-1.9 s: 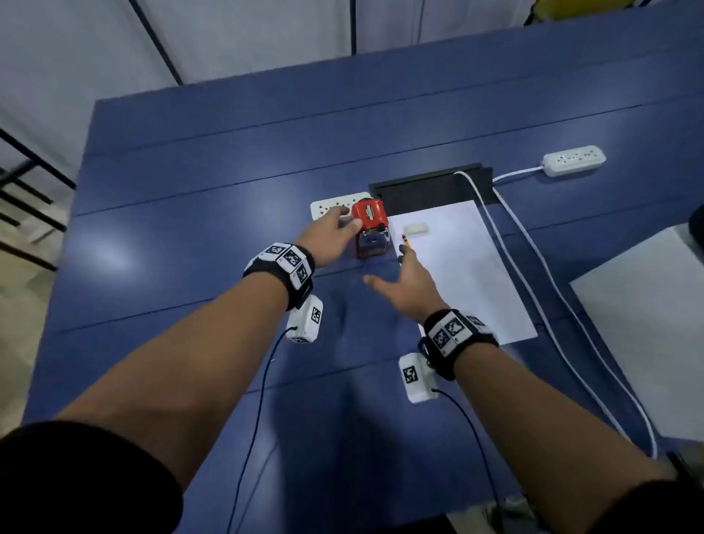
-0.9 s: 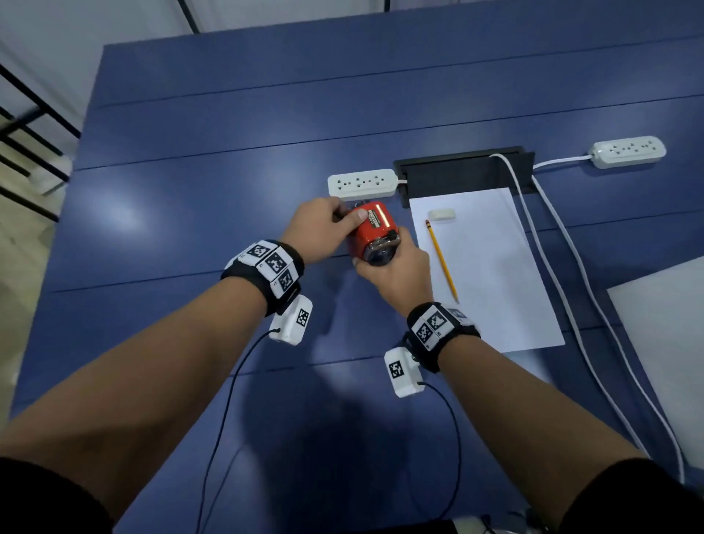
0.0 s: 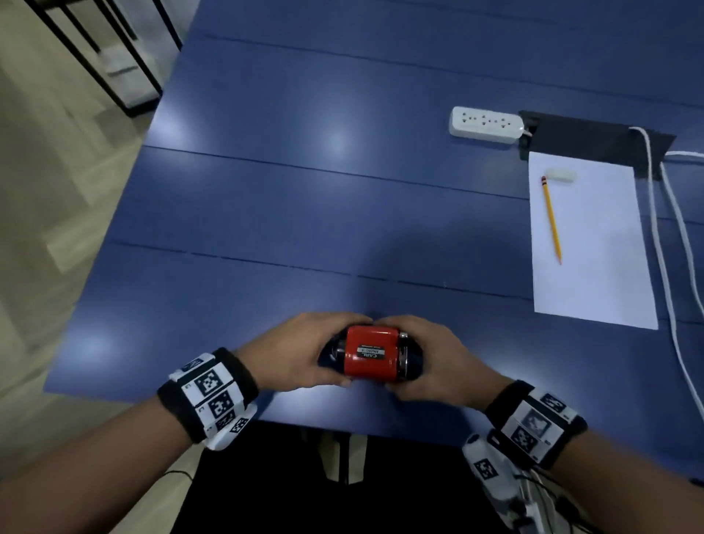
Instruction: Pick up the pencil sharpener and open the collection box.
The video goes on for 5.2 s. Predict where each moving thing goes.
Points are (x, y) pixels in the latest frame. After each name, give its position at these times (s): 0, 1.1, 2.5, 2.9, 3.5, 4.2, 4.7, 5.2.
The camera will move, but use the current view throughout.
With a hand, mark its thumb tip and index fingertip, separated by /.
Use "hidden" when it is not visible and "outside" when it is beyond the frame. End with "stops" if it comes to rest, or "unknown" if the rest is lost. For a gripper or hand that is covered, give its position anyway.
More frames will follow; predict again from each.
red pencil sharpener: (372, 352) (382, 369) (374, 368) (376, 371) (378, 383) (381, 371) (380, 369) (381, 365)
left hand: (352, 384)/(371, 318) (344, 424)/(315, 360) (368, 408)/(358, 368) (364, 407)/(362, 387) (362, 409)/(355, 337) (346, 370)/(405, 347) (344, 376)/(398, 344) (347, 372)/(399, 339)
right hand: (391, 384)/(374, 323) (391, 405)/(391, 327) (380, 387)/(368, 325) (382, 386)/(369, 325) (380, 401)/(375, 316) (413, 460)/(435, 391) (366, 406)/(412, 363) (365, 396)/(407, 374)

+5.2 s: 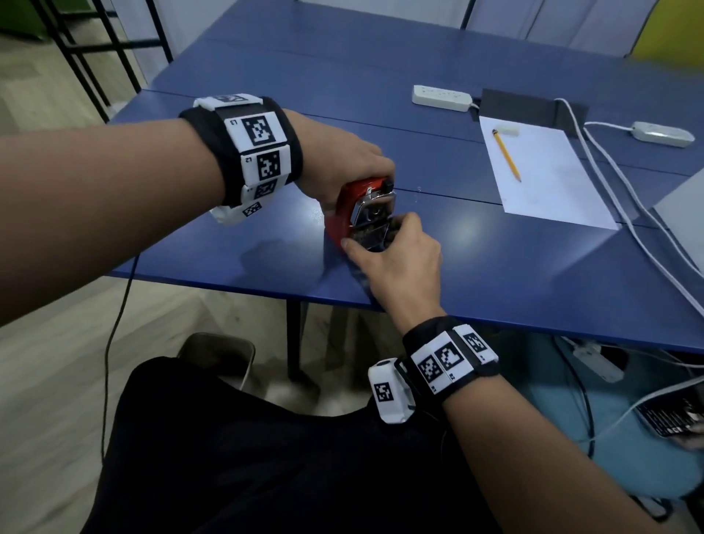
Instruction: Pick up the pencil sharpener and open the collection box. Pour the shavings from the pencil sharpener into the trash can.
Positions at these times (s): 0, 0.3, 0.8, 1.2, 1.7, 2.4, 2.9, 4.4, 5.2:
clear plastic shavings collection box: (371, 237) (371, 237) (372, 240) (373, 235) (374, 241) (374, 241) (382, 246) (383, 280) (221, 319)
left hand: (326, 216)/(378, 185) (327, 214)/(378, 183) (326, 214)/(378, 182) (329, 213)/(379, 183) (327, 214)/(379, 182) (327, 216)/(378, 182) (328, 217)/(376, 181) (376, 305)/(369, 251) (216, 362)/(201, 297)
right hand: (345, 239)/(388, 229) (344, 239)/(388, 230) (349, 243)/(392, 234) (335, 234)/(387, 217) (349, 238)/(390, 226) (349, 241)/(387, 230) (362, 253)/(399, 239) (389, 304)/(399, 248) (245, 297)/(245, 310)

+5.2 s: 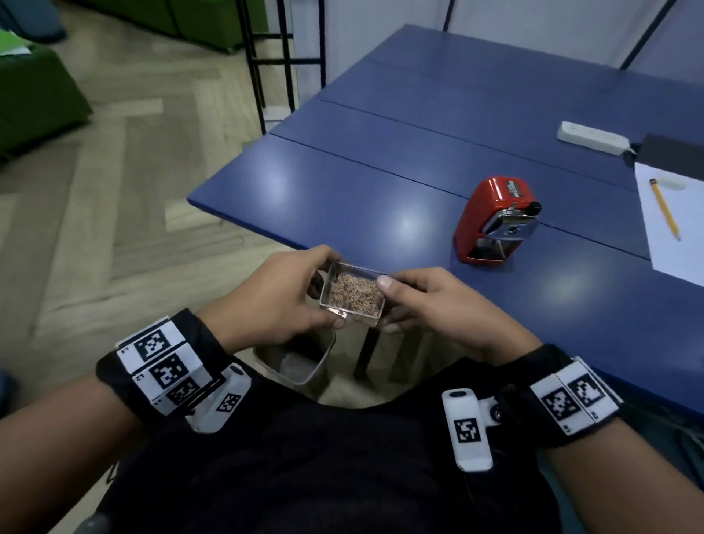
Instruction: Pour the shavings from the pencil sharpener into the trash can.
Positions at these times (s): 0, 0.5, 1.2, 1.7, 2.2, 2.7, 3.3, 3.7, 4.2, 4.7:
clear plastic shavings collection box: (354, 293) (273, 301) (304, 314) (306, 347) (306, 337) (304, 340) (300, 340) (297, 338) (292, 336) (290, 342)
left hand: (343, 327)/(343, 269) (265, 333)/(262, 282) (262, 265)/(258, 263) (244, 260)/(245, 263) (245, 260)/(247, 262) (245, 259)/(247, 262) (247, 259)/(248, 262) stops
right hand: (380, 279)/(371, 291) (289, 291)/(285, 306) (312, 307)/(313, 316) (306, 345)/(322, 348) (306, 346)/(318, 336) (305, 347)/(318, 337) (306, 349)/(313, 334) (303, 349)/(304, 336) (304, 347)/(301, 333) (302, 349)/(297, 335)

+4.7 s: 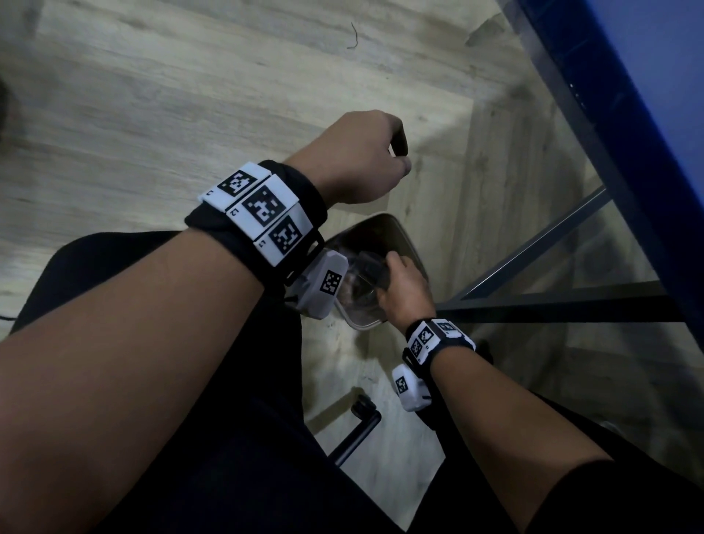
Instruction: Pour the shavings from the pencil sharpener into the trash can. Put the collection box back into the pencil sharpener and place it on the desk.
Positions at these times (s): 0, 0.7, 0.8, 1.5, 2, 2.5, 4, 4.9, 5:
clear plastic shavings collection box: (372, 271) (405, 266) (420, 275) outside hidden outside outside outside outside
left hand: (410, 148)/(404, 147) (405, 201)/(413, 188) (427, 227)/(448, 195) outside unknown
right hand: (383, 290)/(386, 267) (422, 266)/(419, 272) (441, 273)/(429, 281) outside/(682, 530) unknown

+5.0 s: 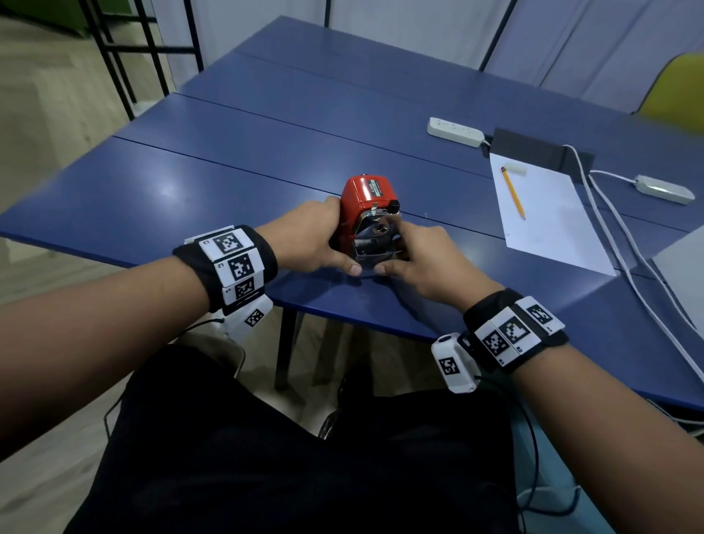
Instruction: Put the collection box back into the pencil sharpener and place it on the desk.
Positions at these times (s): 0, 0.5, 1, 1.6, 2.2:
left hand: (358, 274)/(343, 217) (358, 256)/(340, 204) (394, 185)/(389, 200) (389, 177)/(393, 184) (357, 177)/(351, 206)
right hand: (376, 269)/(379, 232) (375, 263)/(385, 236) (362, 257)/(377, 265) (360, 249)/(391, 255) (343, 232)/(386, 209)

